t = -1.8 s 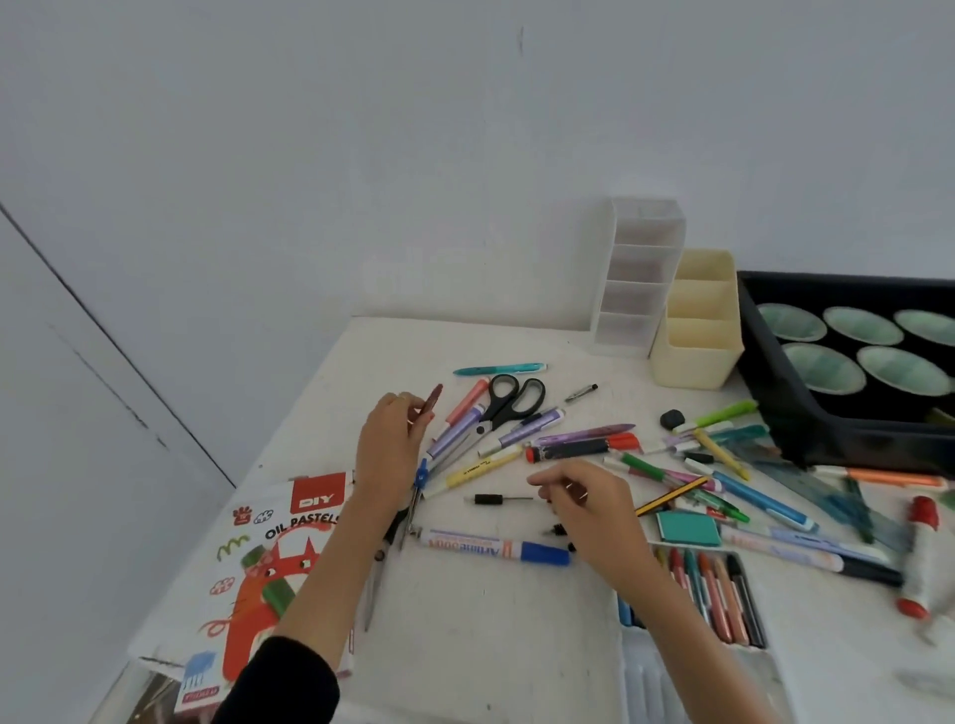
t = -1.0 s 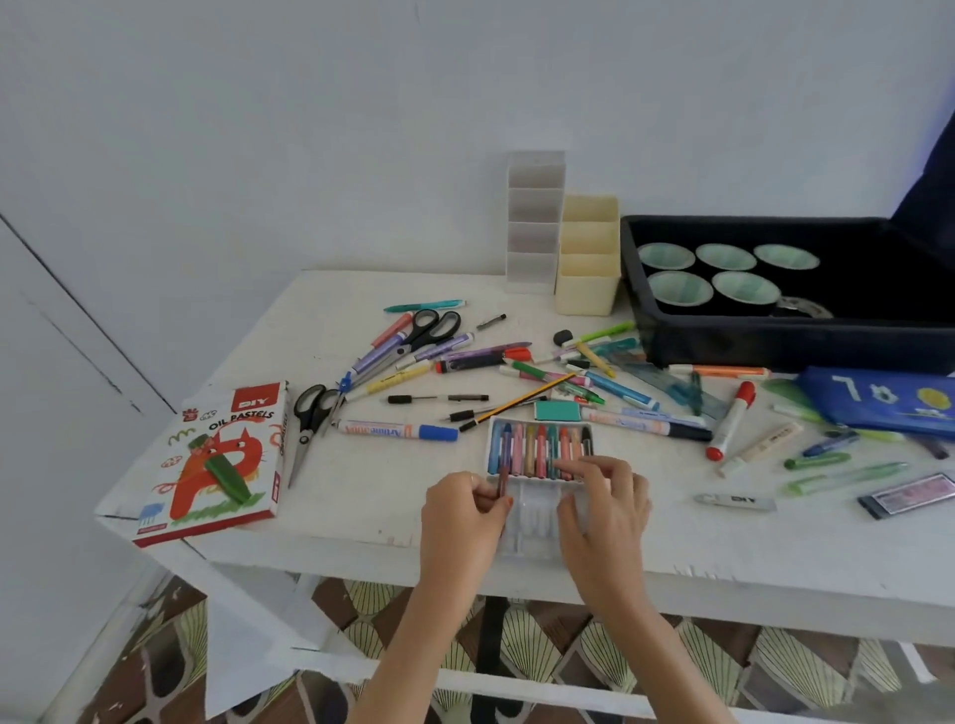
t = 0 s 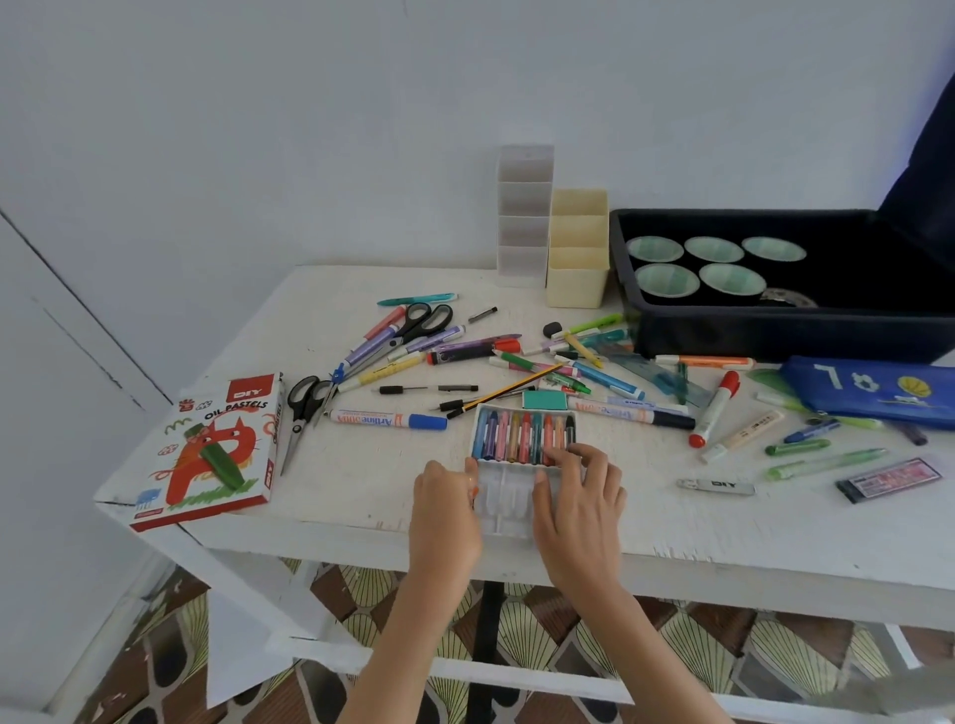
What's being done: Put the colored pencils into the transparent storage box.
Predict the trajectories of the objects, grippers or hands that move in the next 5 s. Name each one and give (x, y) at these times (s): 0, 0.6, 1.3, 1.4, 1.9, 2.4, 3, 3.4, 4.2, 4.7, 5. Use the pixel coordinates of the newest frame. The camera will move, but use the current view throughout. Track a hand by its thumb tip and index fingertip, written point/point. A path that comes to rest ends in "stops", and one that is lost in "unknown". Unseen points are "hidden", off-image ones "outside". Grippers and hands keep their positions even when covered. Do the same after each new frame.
brown oil pastel: (472, 471) (472, 474) (494, 495) stops
white oil pastel: (716, 485) (716, 485) (667, 478) (627, 463) (506, 488) stops
green oil pastel: (797, 446) (797, 446) (797, 446) (797, 446) (797, 446) (797, 446) (797, 446) (797, 446) (745, 419) (709, 401) (598, 439)
blue oil pastel: (812, 431) (812, 431) (812, 431) (812, 431) (812, 431) (812, 431) (812, 431) (812, 431) (763, 413) (730, 401) (634, 451)
left hand: (467, 477)/(458, 449) (472, 468)/(469, 441) (487, 458)/(485, 441) (482, 460)/(484, 442) (485, 462)/(485, 444) (485, 465)/(483, 444) (518, 445)/(522, 430) (693, 441)/(699, 426) (788, 444)/(790, 418) (720, 436)/(709, 419) (615, 459)/(604, 400)
right hand: (546, 475)/(550, 456) (547, 469)/(544, 449) (656, 464)/(643, 440) (606, 448)/(599, 416) (507, 472)/(516, 437) (495, 519)/(498, 492) (610, 481)/(585, 459) (765, 487)/(735, 464) (813, 430)/(786, 402) (734, 413)/(725, 390) (627, 449)/(623, 408)

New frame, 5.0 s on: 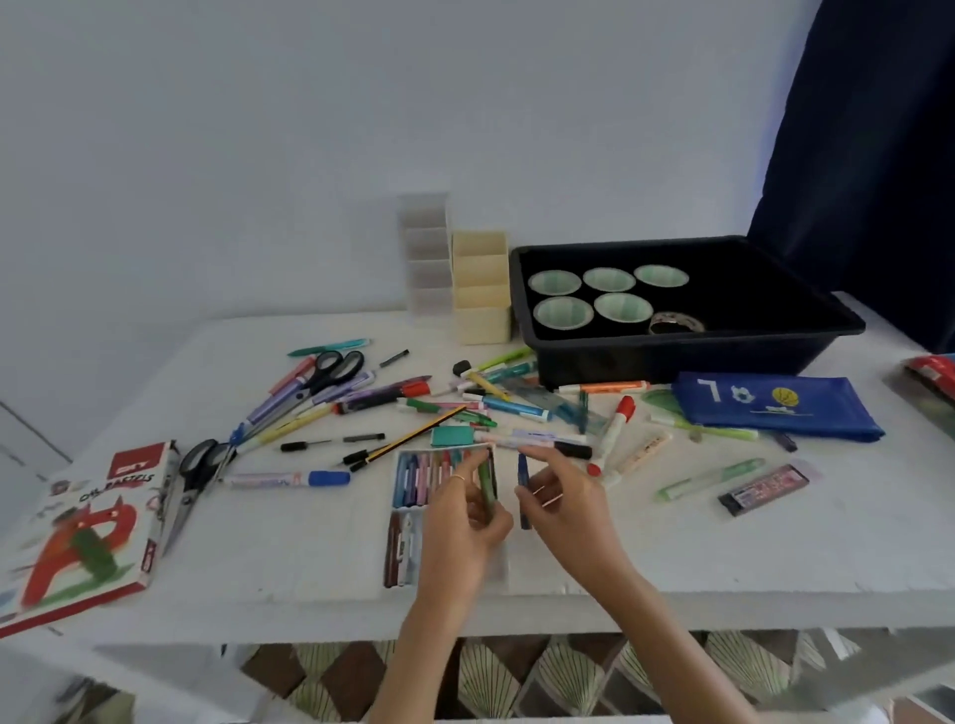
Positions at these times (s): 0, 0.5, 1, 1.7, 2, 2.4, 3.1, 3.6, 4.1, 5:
green oil pastel: (488, 482) (405, 530) (418, 548) (420, 550) (419, 547) (419, 551) (419, 559) stops
blue oil pastel: (524, 490) (447, 522) (423, 545) (424, 554) stops
dark green oil pastel: (582, 411) (582, 411) (582, 411) (582, 411) (582, 411) (582, 411) (561, 407) (542, 405) (458, 505) (439, 547)
left hand: (506, 500)/(491, 442) (402, 520)/(397, 466) (425, 533)/(423, 487) (416, 529)/(418, 503) (411, 537)/(427, 500) (426, 492)/(442, 467) (510, 417)/(522, 409) (469, 450)/(487, 440) (419, 531)/(424, 493) (439, 579)/(426, 503)
right hand: (520, 488)/(513, 448) (446, 519)/(460, 471) (428, 553)/(426, 494) (427, 544)/(430, 505) (439, 540)/(431, 497) (476, 504)/(458, 487) (579, 395)/(596, 403) (530, 401)/(532, 398) (468, 491)/(487, 464) (441, 547)/(446, 514)

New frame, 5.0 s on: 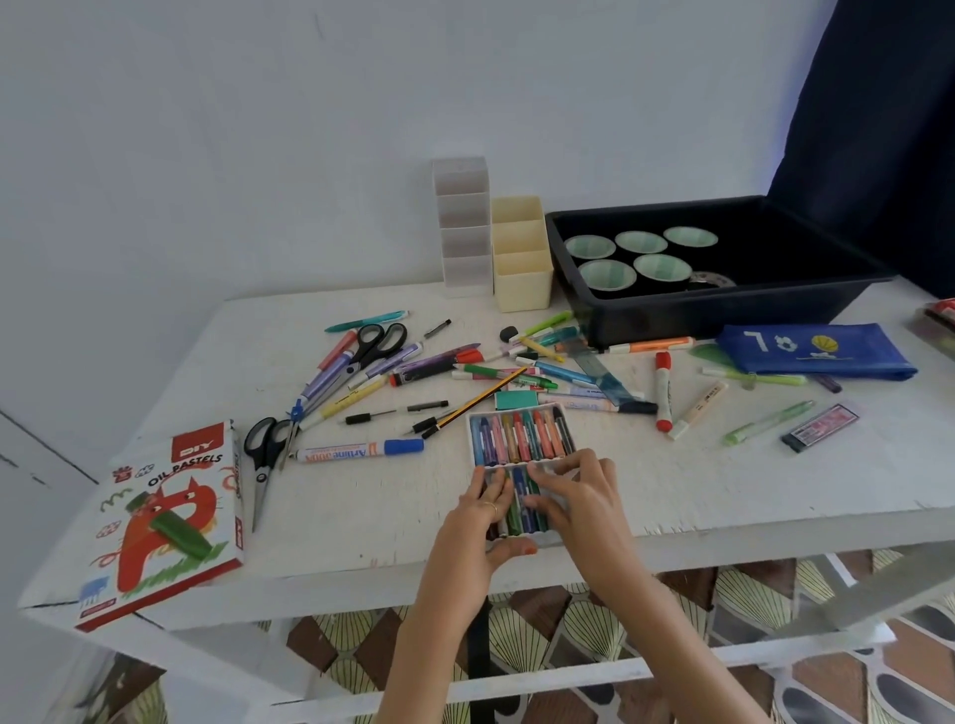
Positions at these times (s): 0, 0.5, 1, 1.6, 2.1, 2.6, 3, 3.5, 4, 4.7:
orange oil pastel: hidden hidden hidden (565, 342) (566, 353) (583, 410) (556, 492) (549, 503) stops
translucent blue ruler: (595, 370) (595, 370) (592, 360) (577, 374) (564, 386) stops
left hand: (539, 531)/(509, 462) (548, 541)/(501, 505) (554, 396)/(543, 361) (571, 368)/(558, 388) (557, 388)/(556, 377) (523, 439)/(522, 422) (567, 538)/(528, 447) (562, 537)/(525, 450) (524, 447)/(519, 425) (511, 396)/(518, 378)
right hand: (529, 502)/(529, 471) (537, 483)/(536, 455) (620, 370)/(607, 359) (590, 340)/(576, 324) (579, 361)/(587, 355) (569, 419)/(572, 405) (549, 483)/(547, 461) (537, 490)/(538, 474) (548, 420)/(544, 434) (528, 354)/(534, 349)

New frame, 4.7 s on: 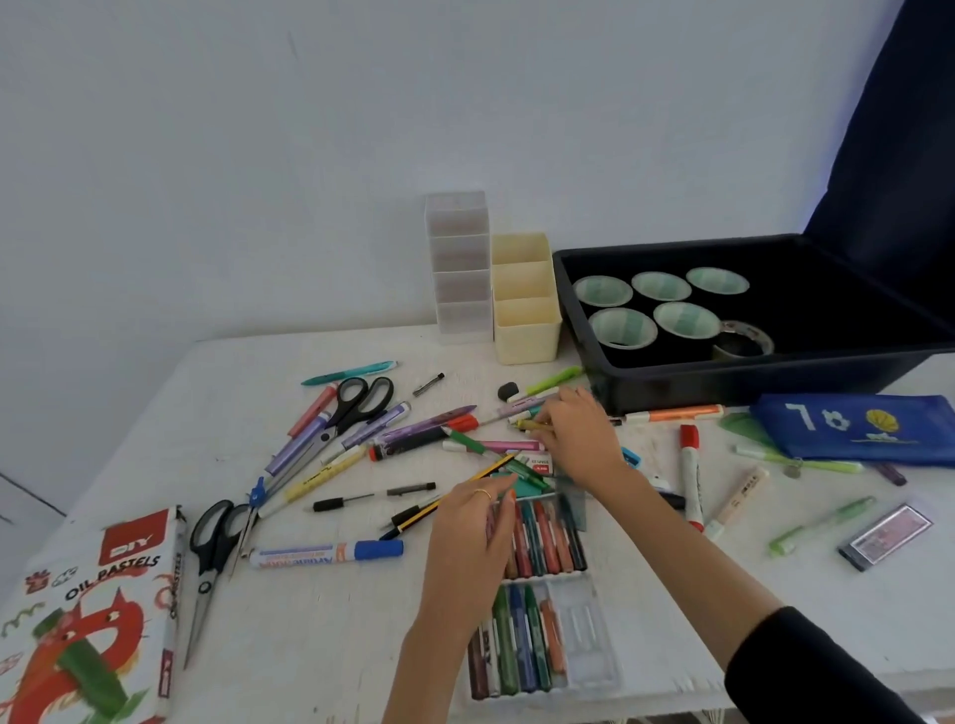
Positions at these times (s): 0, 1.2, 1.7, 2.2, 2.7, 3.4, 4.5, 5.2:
yellow oil pastel: (534, 425) (556, 594) (561, 608) (568, 632) stops
purple oil pastel: (888, 472) (888, 472) (888, 472) (888, 472) (888, 472) (900, 463) (653, 573) (583, 632)
blue pencil pouch: (858, 428) (858, 428) (858, 428) (858, 428) (858, 428) (881, 414) (925, 450) (925, 450)
left hand: (509, 494)/(518, 467) (550, 639)/(540, 564) (547, 634)/(534, 570) (578, 597)/(558, 538) (826, 521)/(829, 495) (852, 406)/(837, 402) (591, 525)/(599, 506) (552, 581)/(545, 533)
right hand: (531, 422)/(538, 415) (557, 635)/(563, 646) (567, 653)/(568, 627) (649, 633)/(630, 595) (900, 547)/(882, 528) (905, 474)/(903, 459) (639, 582)/(649, 516) (566, 622)/(572, 573)

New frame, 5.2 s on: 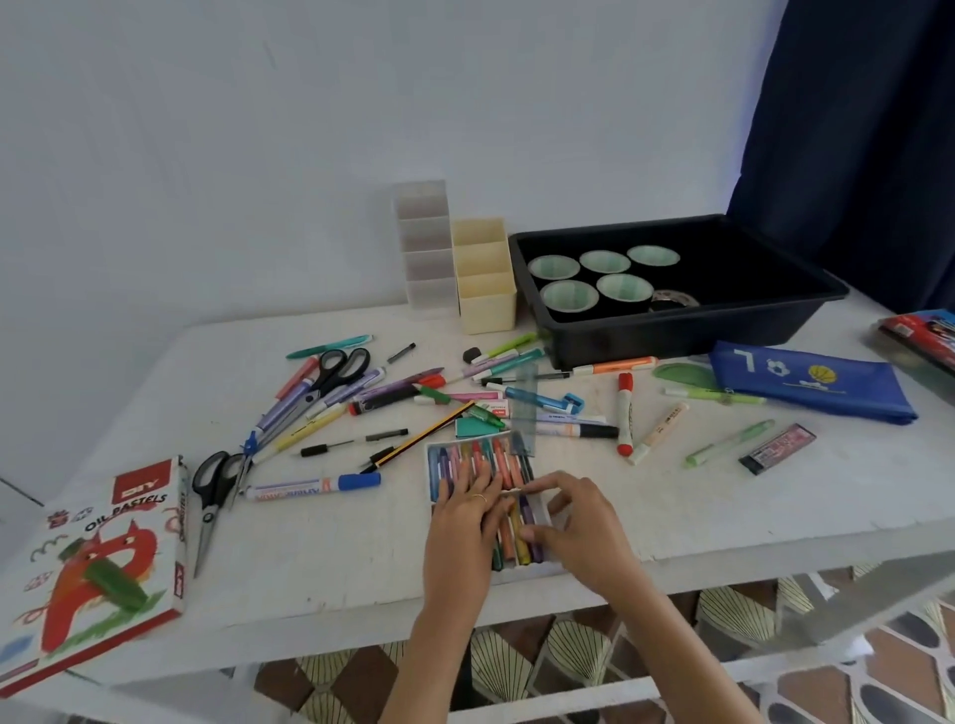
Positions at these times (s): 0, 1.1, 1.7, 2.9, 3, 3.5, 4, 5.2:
gray oil pastel: hidden hidden (714, 354) (546, 523) (546, 524) (548, 537) hidden (543, 527)
red and white oil pastels box: (97, 567) (97, 567) (97, 567) (97, 567) (97, 567) (97, 567) (97, 567) (125, 553)
blue pencil pouch: (810, 381) (810, 381) (868, 372) (808, 376) stops
left hand: (505, 491)/(500, 456) (580, 358)/(586, 350) (630, 347)/(644, 351) (473, 517)/(458, 476) (481, 524)/(458, 474) (470, 536)/(450, 477) (478, 523)/(459, 465) (84, 553)/(40, 568)
right hand: (516, 523)/(521, 484) (648, 385)/(638, 389) (739, 358)/(719, 346) (537, 520)/(536, 475) (538, 523)/(536, 476) (538, 526)/(534, 503) (480, 489)/(477, 490) (154, 548)/(127, 541)

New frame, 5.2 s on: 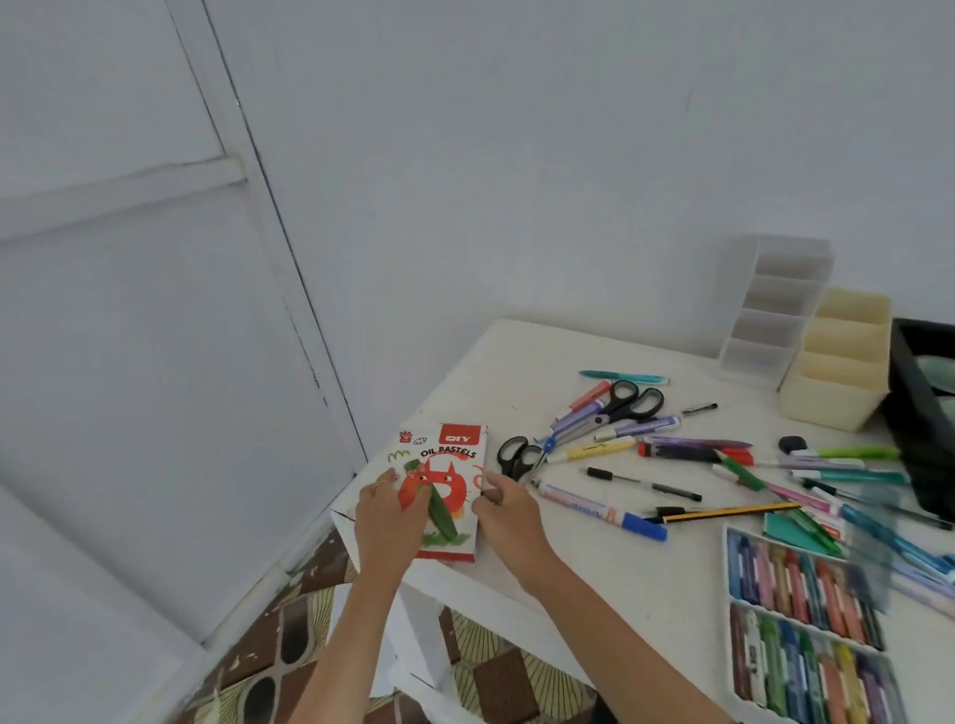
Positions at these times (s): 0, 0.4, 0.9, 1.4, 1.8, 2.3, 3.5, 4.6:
clear plastic pastel tray: (806, 624) (806, 624) (806, 624) (806, 624) (806, 624) (801, 635) (822, 615) (769, 604)
red and white oil pastels box: (439, 487) (506, 444) (703, 494) (741, 531) (724, 568) (624, 511) (583, 518) (627, 541)
left hand: (428, 477)/(395, 470) (550, 464)/(466, 393) (715, 567)/(692, 419) (718, 609)/(773, 471) (761, 686)/(803, 508) (677, 585)/(666, 445) (596, 575)/(629, 474) (635, 615)/(708, 532)
right hand: (478, 500)/(462, 485) (545, 449)/(540, 440) (856, 468)/(819, 459) (892, 542)/(852, 537) (809, 560)/(829, 533) (823, 560)/(793, 540) (759, 608)/(765, 517) (721, 644)/(750, 569)

